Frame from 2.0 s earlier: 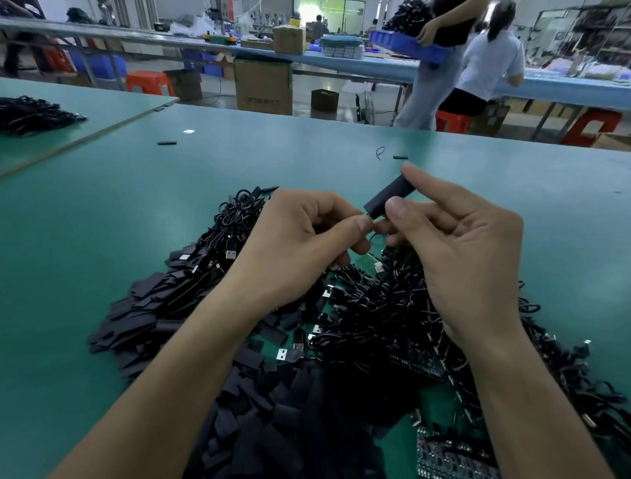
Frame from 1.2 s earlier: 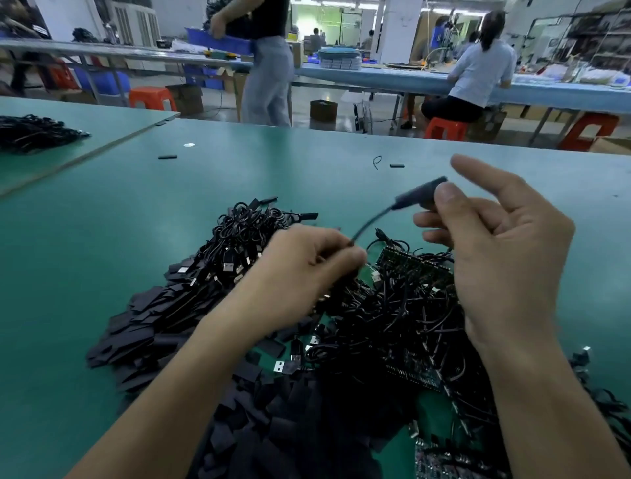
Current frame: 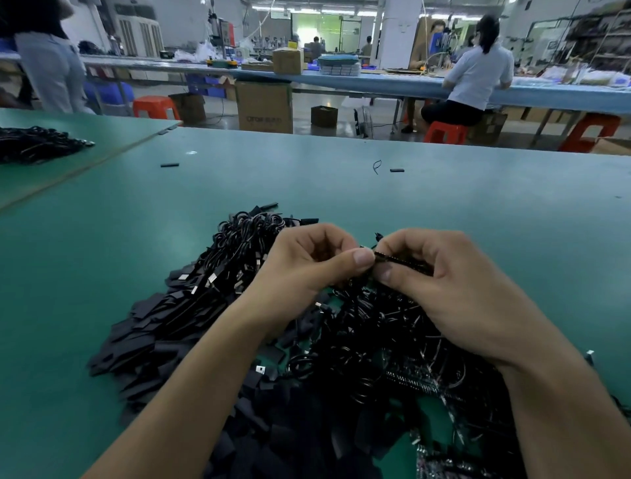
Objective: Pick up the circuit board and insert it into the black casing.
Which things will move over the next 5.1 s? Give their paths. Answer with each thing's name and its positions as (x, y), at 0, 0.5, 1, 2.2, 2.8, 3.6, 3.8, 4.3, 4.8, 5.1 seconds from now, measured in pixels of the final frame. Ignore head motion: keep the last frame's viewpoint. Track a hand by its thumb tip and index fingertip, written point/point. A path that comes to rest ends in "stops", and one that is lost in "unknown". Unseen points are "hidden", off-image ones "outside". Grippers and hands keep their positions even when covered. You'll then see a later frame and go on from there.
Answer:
small circuit board with black cable: (365, 253) (337, 269) (235, 215) (282, 164) (302, 178) (350, 218) (350, 219) (356, 226) (355, 249) (353, 243)
black sleeve casing: hidden hidden hidden hidden hidden (395, 222) (394, 223) (394, 230) (383, 251) (383, 245)
green circuit board panel with cables: (406, 265) (397, 261) (448, 235) (458, 274) (458, 274) hidden hidden hidden hidden hidden
left hand: (373, 258)/(361, 263) (353, 245)/(346, 256) (203, 159)/(212, 185) (271, 174)/(267, 163) (296, 189)/(290, 187) (338, 227)/(334, 220) (340, 225)/(339, 221) (344, 229)/(344, 229) (357, 255)/(352, 242) (357, 250)/(345, 242)
right hand: (366, 263)/(366, 266) (370, 263)/(369, 260) (448, 224)/(458, 225) (295, 325)/(292, 315) (299, 314)/(298, 314) (379, 222)/(378, 202) (379, 227)/(378, 205) (373, 233)/(375, 211) (361, 256)/(348, 230) (368, 245)/(357, 232)

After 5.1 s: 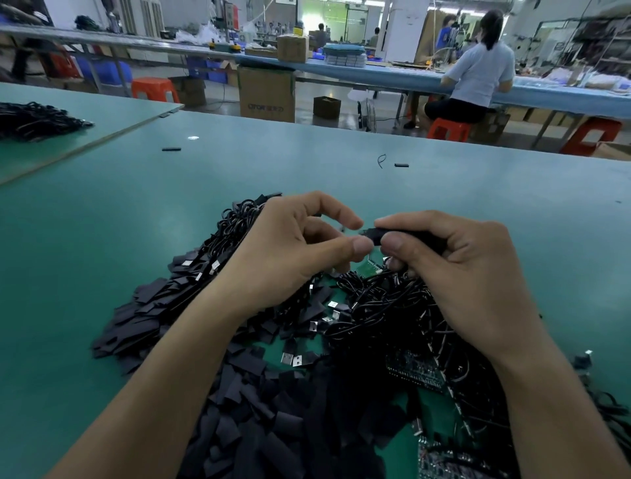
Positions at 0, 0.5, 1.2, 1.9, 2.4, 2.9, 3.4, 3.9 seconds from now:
small circuit board with black cable: (369, 235) (380, 239) (384, 209) (377, 186) (267, 202) hidden hidden hidden
black sleeve casing: (399, 238) (406, 241) (390, 205) (384, 185) hidden hidden hidden hidden
small circuit board with black cable: hidden hidden hidden hidden hidden (395, 234) (388, 251) (301, 168)
green circuit board panel with cables: hidden hidden hidden hidden (431, 243) (422, 251) (417, 262) (451, 235)
left hand: (373, 242)/(360, 234) (368, 242)/(362, 256) (363, 231)/(370, 239) (338, 233)/(330, 223) (285, 211)/(275, 220) (400, 236)/(386, 247) (384, 258)/(388, 266) (304, 171)/(311, 186)
right hand: (384, 238)/(374, 225) (387, 237)/(376, 224) (398, 203)/(408, 164) (416, 217)/(424, 187) (416, 244)/(419, 232) (391, 254)/(404, 243) (386, 271)/(387, 264) (432, 231)/(447, 234)

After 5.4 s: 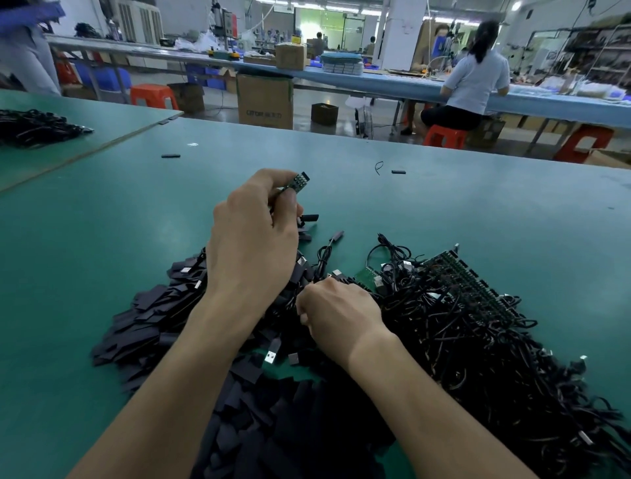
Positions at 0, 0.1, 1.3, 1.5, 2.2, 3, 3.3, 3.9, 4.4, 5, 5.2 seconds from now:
small circuit board with black cable: (296, 184) (294, 183) (348, 219) (367, 225) (339, 205) (285, 159) (312, 164) (348, 211) (357, 229) (366, 224) (366, 225)
black sleeve casing: hidden hidden (416, 231) (425, 233) (404, 259) hidden hidden (330, 303) stops
black sleeve casing: hidden hidden hidden hidden hidden hidden (290, 268) (383, 245) (406, 235) (409, 231) (410, 237)
left hand: (283, 189)/(294, 174) (282, 187)/(293, 174) (339, 219)/(345, 218) (359, 223)/(361, 222) (327, 192)/(339, 199) (267, 171)/(269, 150) (290, 170)/(300, 150) (330, 212)/(343, 208) (341, 228)/(350, 225) (345, 224)/(355, 222) (348, 225)/(358, 222)
right hand: (316, 309)/(306, 315) (315, 304)/(309, 307) (407, 229)/(395, 212) (394, 235)/(403, 208) (375, 265)/(377, 235) (276, 332)/(268, 332) (277, 293)/(281, 290) (381, 251)/(389, 246) (393, 238)/(417, 243) (410, 229)/(410, 210) (391, 244)/(399, 215)

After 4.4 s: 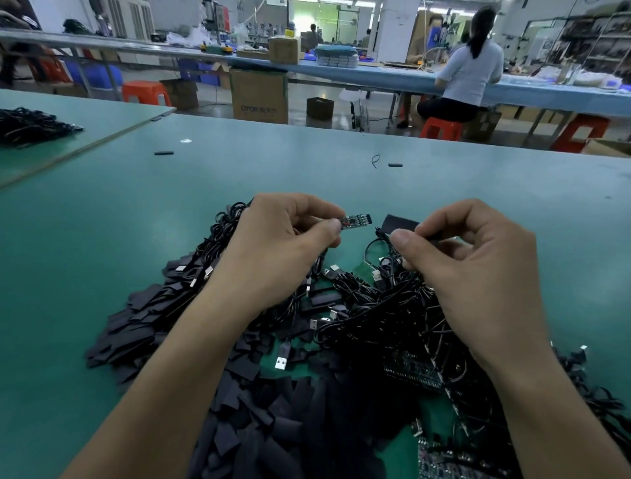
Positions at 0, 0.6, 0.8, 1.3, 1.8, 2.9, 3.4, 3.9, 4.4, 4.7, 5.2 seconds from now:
small circuit board with black cable: (354, 221) (363, 216) (363, 217) (370, 215) (373, 213) (382, 217) (384, 220) (380, 243) (390, 240) (393, 242) (390, 238)
black sleeve casing: (404, 226) (407, 222) (408, 229) (419, 228) (430, 226) (439, 224) (434, 226) (413, 247) (428, 244) stops
left hand: (338, 221)/(347, 217) (341, 217)/(352, 214) (344, 217)/(355, 214) (348, 216)/(361, 212) (352, 212)/(365, 209) (360, 218)/(373, 215) (363, 220)/(376, 217) (372, 242)/(361, 229) (374, 238)/(366, 258) (369, 246)/(364, 259) (367, 241)/(362, 257)
right hand: (391, 230)/(415, 234) (408, 220)/(408, 200) (389, 236)/(397, 206) (399, 230)/(407, 209) (401, 225)/(409, 198) (413, 216)/(417, 200) (406, 226)/(411, 200) (384, 248)/(383, 228) (405, 240)/(399, 225) (401, 248)/(393, 226) (406, 236)/(397, 222)

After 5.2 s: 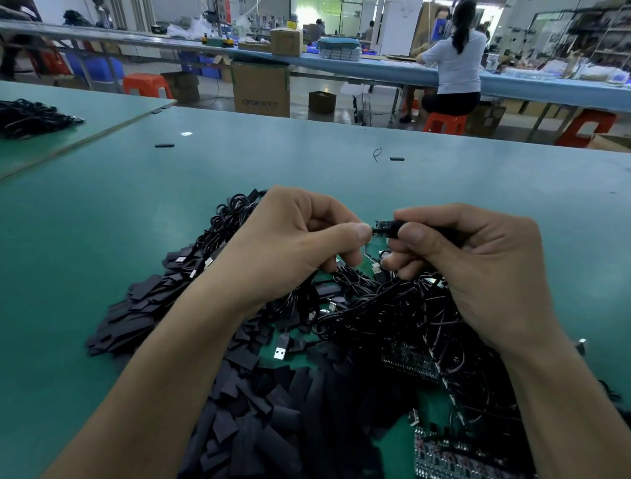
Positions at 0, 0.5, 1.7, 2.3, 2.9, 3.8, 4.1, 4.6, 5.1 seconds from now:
small circuit board with black cable: (388, 228) (394, 218) (400, 208) (406, 205) (404, 206) (401, 212) (398, 213) (418, 208) (267, 156)
black sleeve casing: (422, 232) (400, 216) (405, 204) (411, 201) (410, 203) (405, 208) (402, 209) (423, 205) (267, 153)
left hand: (365, 231)/(360, 248) (365, 230)/(367, 245) (374, 228)/(377, 240) (377, 231)/(382, 235) (374, 229)/(384, 229) (381, 223)/(379, 238) (377, 222)/(373, 238) (376, 289)/(371, 274) (264, 184)/(261, 176)
right hand: (404, 226)/(395, 212) (426, 200)/(446, 177) (412, 203)/(428, 172) (420, 199)/(437, 176) (422, 197)/(434, 179) (407, 203)/(422, 183) (403, 205)/(418, 185) (432, 199)/(445, 183) (428, 260)/(421, 223)

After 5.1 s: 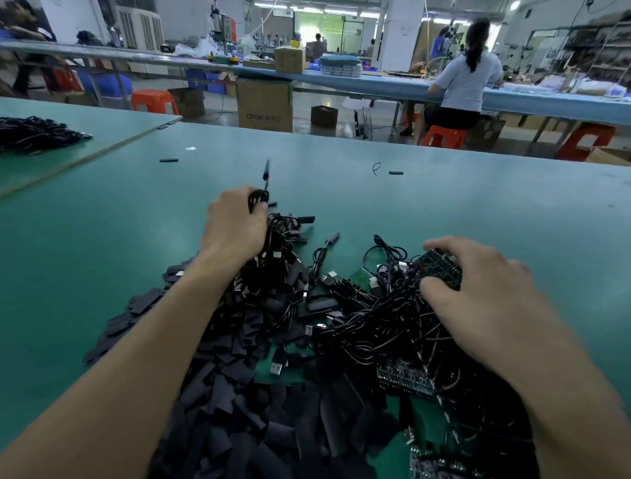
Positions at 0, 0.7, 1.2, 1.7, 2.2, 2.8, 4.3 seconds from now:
small circuit board with black cable: hidden (389, 256) (373, 264) (262, 165) (234, 140) (282, 154) (367, 219)
black sleeve casing: hidden hidden hidden hidden hidden (312, 263) (414, 223)
green circuit board panel with cables: (441, 269) (419, 270) (406, 275) (448, 255) (452, 280) (452, 280) hidden
left hand: (263, 200)/(260, 192) (393, 265)/(381, 261) (373, 265)/(370, 273) (262, 162)/(268, 171) (222, 148)/(236, 123) (273, 160)/(280, 151) (360, 228)/(350, 223)
right hand: (421, 276)/(414, 239) (377, 265)/(399, 263) (370, 276)/(373, 270) (419, 249)/(427, 241) (259, 319)/(267, 323) (310, 271)/(324, 280) (401, 227)/(401, 197)

